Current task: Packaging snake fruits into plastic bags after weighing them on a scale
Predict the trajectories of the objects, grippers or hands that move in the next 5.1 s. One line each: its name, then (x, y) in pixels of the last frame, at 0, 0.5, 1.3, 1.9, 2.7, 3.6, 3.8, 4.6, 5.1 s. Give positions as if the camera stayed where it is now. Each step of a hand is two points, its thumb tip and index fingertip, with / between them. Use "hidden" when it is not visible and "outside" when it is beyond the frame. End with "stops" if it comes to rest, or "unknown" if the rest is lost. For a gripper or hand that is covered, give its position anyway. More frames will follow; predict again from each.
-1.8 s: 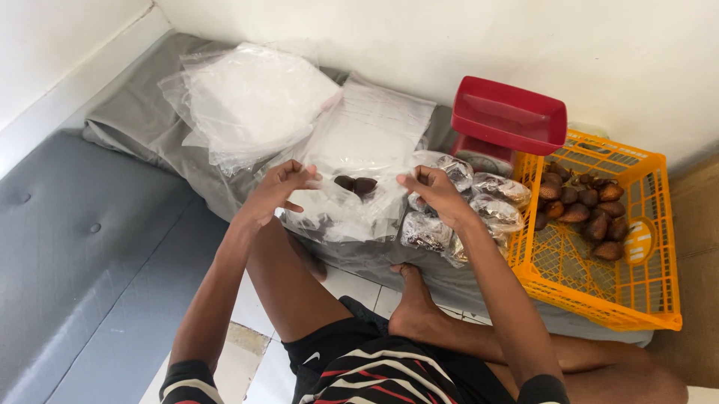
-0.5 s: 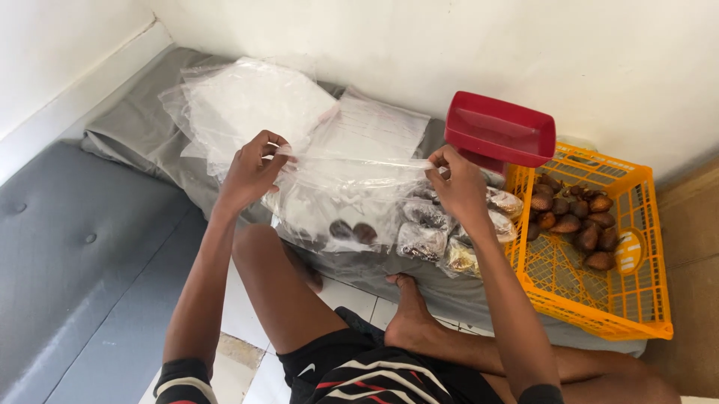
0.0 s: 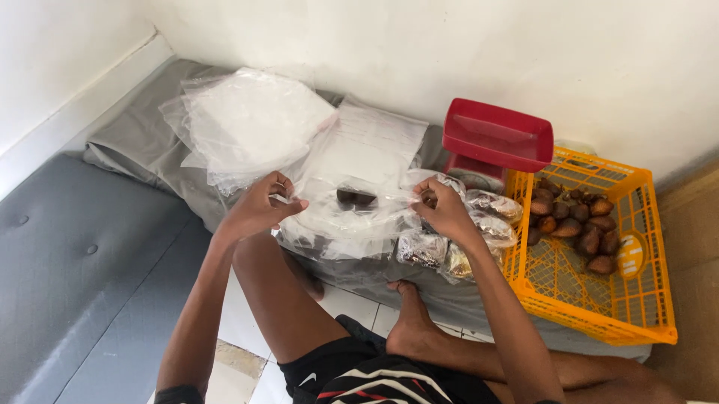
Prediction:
clear plastic bag with two snake fruits: (354, 215) (353, 216) (352, 209) (353, 210) (356, 206) (354, 194) (354, 179) (349, 220) (354, 210)
left hand: (301, 204)/(292, 193) (307, 205)/(302, 201) (281, 185)/(288, 174) (305, 196)/(300, 184) (283, 188)/(294, 168) (278, 129)/(293, 120) (274, 125)/(292, 113) (315, 196)/(313, 198) (334, 182)/(341, 173)
right hand: (416, 205)/(415, 193) (397, 218)/(398, 211) (415, 194)/(424, 191) (400, 205)/(409, 202) (427, 192)/(423, 184) (435, 145)/(427, 136) (436, 141)/(426, 133) (390, 194)/(394, 189) (372, 178)/(370, 169)

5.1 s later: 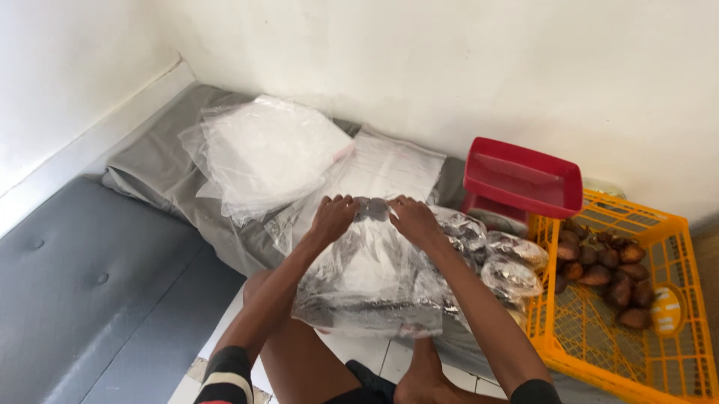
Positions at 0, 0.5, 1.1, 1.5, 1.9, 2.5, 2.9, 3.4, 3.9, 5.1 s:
clear plastic bag with two snake fruits: (370, 247) (371, 248) (370, 245) (369, 248) (370, 253) (372, 254) (371, 252) (370, 257) (370, 260) (369, 267)
left hand: (349, 216)/(357, 208) (354, 233)/(357, 222) (352, 220)/(353, 196) (348, 225)/(352, 211) (347, 227)/(354, 209) (348, 229)/(358, 210) (359, 228)/(357, 215) (357, 232)/(360, 215) (355, 243)/(359, 226) (357, 254)/(359, 236)
right hand: (389, 216)/(388, 206) (387, 228)/(387, 223) (385, 220)/(382, 202) (386, 222)/(382, 205) (386, 225)/(381, 209) (387, 224)/(384, 216) (383, 228)/(385, 216) (386, 242)/(382, 219) (387, 243)/(385, 230) (389, 252)/(379, 234)

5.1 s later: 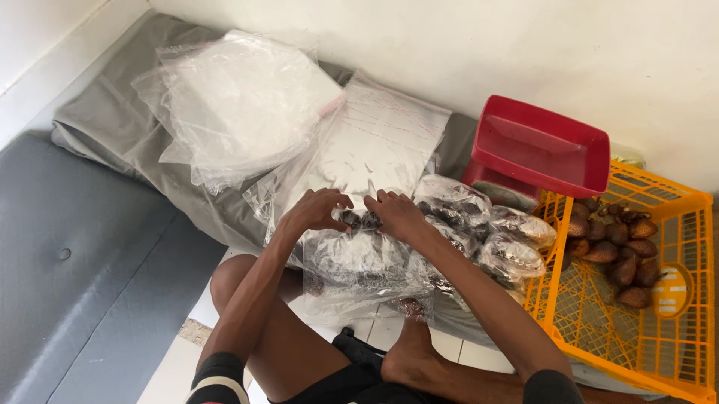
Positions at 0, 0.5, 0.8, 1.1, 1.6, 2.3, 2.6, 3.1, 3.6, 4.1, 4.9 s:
clear plastic bag with two snake fruits: (361, 245) (363, 246) (363, 247) (360, 247) (352, 227) (353, 232) (352, 234) (352, 237) (354, 239) (352, 229) (353, 236)
left hand: (347, 231)/(350, 211) (346, 245)/(352, 218) (347, 252)/(354, 221) (348, 249)/(348, 224) (340, 219)/(344, 197) (340, 201)/(337, 195) (346, 215)/(346, 203) (340, 236)/(349, 213) (339, 249)/(346, 222) (336, 232)/(342, 205) (340, 229)/(344, 210)
right hand: (382, 229)/(372, 209) (379, 230)/(375, 211) (380, 241)/(376, 221) (382, 242)/(378, 226) (375, 216)/(374, 195) (374, 223)/(372, 198) (374, 224)/(367, 202) (372, 228)/(373, 220) (369, 246)/(369, 219) (369, 231)/(367, 206) (367, 240)/(364, 218)

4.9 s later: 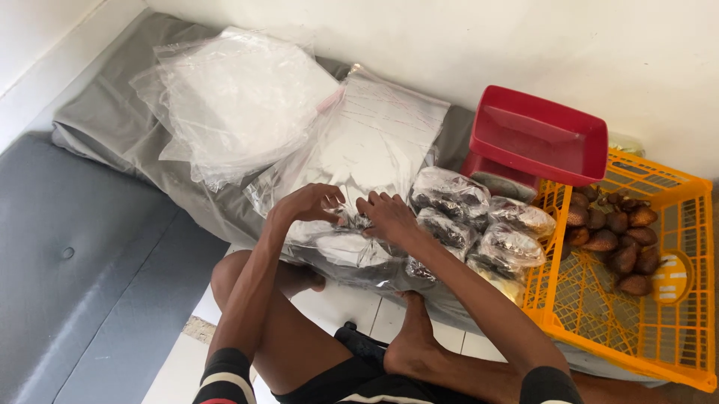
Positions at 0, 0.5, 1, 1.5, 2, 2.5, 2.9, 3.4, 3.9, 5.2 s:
clear plastic bag with two snake fruits: (353, 230) (353, 238) (351, 241) (349, 243) (362, 252) (384, 288) (397, 295) (415, 286) (415, 283) (424, 323)
left hand: (339, 223)/(343, 204) (337, 250)/(341, 223) (335, 259)/(337, 229) (327, 251)/(330, 229) (334, 258)/(340, 229) (348, 292)/(364, 266) (365, 304)/(382, 279) (383, 301)/(403, 276) (384, 271)/(383, 270) (389, 312)/(411, 291)
right hand: (366, 233)/(363, 212) (363, 242)/(365, 216) (367, 253)/(369, 229) (362, 260)/(373, 233) (381, 274)/(387, 243) (406, 326)/(403, 284) (419, 328)/(419, 290) (432, 300)/(453, 296) (448, 292)/(451, 299) (465, 353)/(479, 346)

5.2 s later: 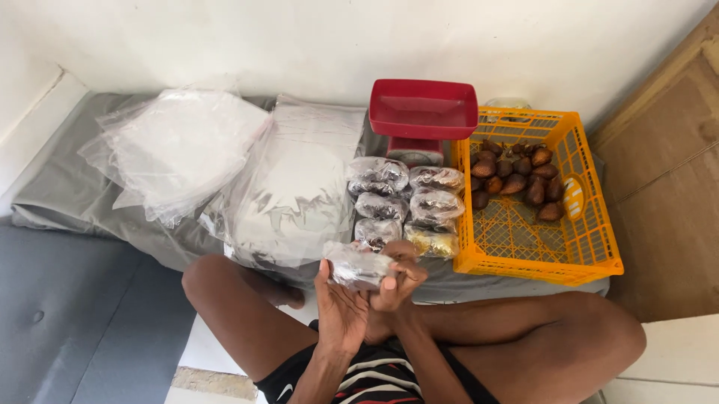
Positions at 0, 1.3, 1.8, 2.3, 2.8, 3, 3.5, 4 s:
clear plastic bag with two snake fruits: (358, 267) (362, 242) (375, 195) (383, 194) stops
left hand: (324, 263)/(344, 246) (348, 249)/(343, 243) (362, 195)/(352, 198) (374, 186)/(360, 194) (380, 187)/(361, 198) (382, 184)/(354, 184) (370, 209)/(359, 181) (371, 203)/(374, 185)
right hand: (387, 274)/(399, 266) (375, 240)/(389, 233) (394, 195)/(394, 206) (399, 201)/(397, 203) (392, 215)/(394, 208) (369, 231)/(382, 208) (378, 244)/(375, 234) (377, 252)/(374, 236)

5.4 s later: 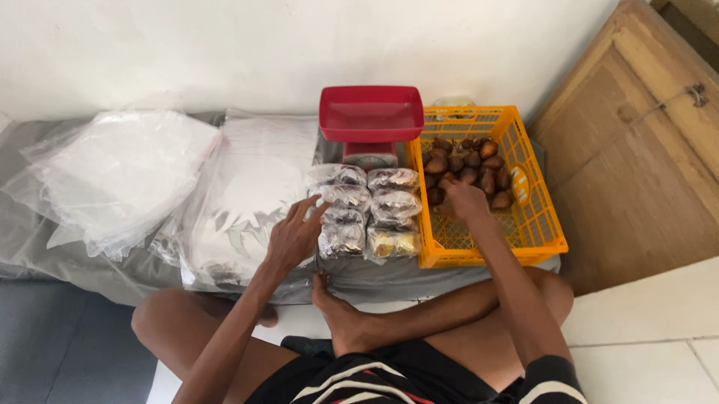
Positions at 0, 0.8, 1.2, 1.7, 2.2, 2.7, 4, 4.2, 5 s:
dark brown snake fruit: hidden hidden (469, 178) (432, 183) (397, 179) (362, 106) (362, 120) stops
left hand: (319, 218)/(328, 203) (347, 206)/(360, 194) (353, 202)/(364, 189) (394, 170)/(405, 162) (393, 190)/(394, 161) (370, 121)/(359, 92) (359, 132)/(359, 108) (358, 125)/(358, 107) (331, 92)/(337, 88)
right hand: (454, 206)/(443, 186) (437, 212)/(441, 191) (453, 179)/(459, 178) (434, 158)/(424, 176) (401, 193)/(411, 160) (440, 189)/(446, 173) (505, 191)/(513, 185) (527, 180)/(532, 172) (505, 204)/(496, 186)

